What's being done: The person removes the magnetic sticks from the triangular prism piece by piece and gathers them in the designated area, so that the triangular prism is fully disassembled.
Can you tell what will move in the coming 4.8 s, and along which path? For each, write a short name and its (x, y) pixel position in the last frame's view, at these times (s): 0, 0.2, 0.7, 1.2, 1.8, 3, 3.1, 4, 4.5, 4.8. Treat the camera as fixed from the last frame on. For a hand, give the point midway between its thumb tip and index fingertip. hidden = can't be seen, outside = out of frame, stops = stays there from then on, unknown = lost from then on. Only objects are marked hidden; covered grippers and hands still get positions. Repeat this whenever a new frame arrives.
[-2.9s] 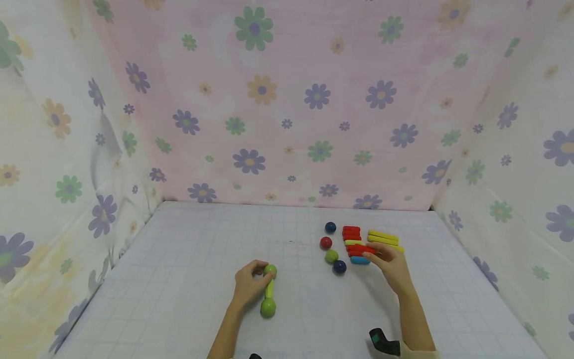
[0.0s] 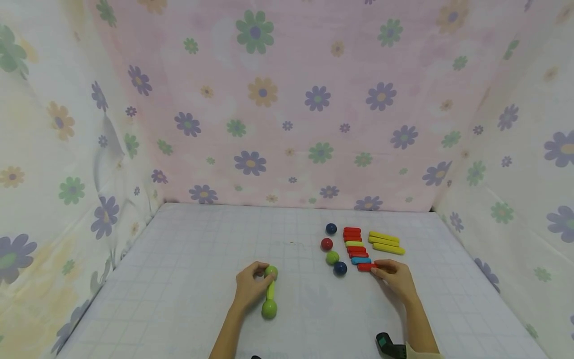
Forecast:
green magnetic ball: (269, 310) (269, 310) (269, 310) (273, 309) (287, 302) (300, 277) (299, 277) (302, 277) (306, 280) (316, 279)
short lime-green magnetic stick: (271, 291) (271, 291) (271, 291) (272, 290) (278, 287) (283, 278) stops
right hand: (380, 267) (380, 267) (381, 264) (370, 249) (318, 263) (298, 279) (298, 279) (299, 277) (306, 280) (317, 280)

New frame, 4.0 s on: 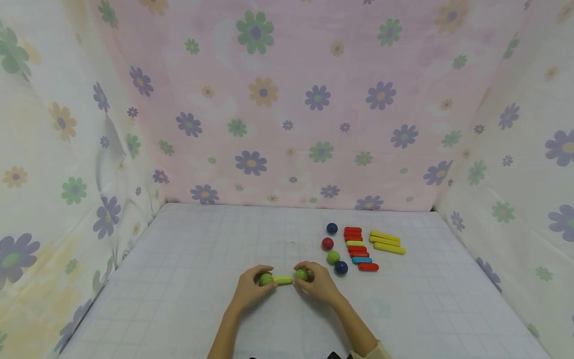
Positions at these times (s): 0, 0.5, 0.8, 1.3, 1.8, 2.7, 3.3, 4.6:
green magnetic ball: (302, 276) (307, 279) (317, 278) (321, 268) (314, 255) (308, 249) stops
right hand: (300, 277) (306, 280) (317, 279) (323, 269) (316, 255) (311, 246) (291, 272) (290, 277)

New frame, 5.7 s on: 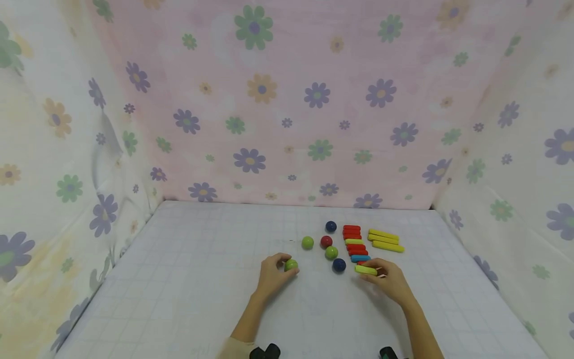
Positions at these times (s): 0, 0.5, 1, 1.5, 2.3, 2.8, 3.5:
green magnetic ball: (291, 265) (300, 260) (303, 259) (305, 257) stops
left hand: (300, 265) (308, 259) stops
right hand: (367, 272) (378, 275) (379, 276) (377, 276) (378, 269) stops

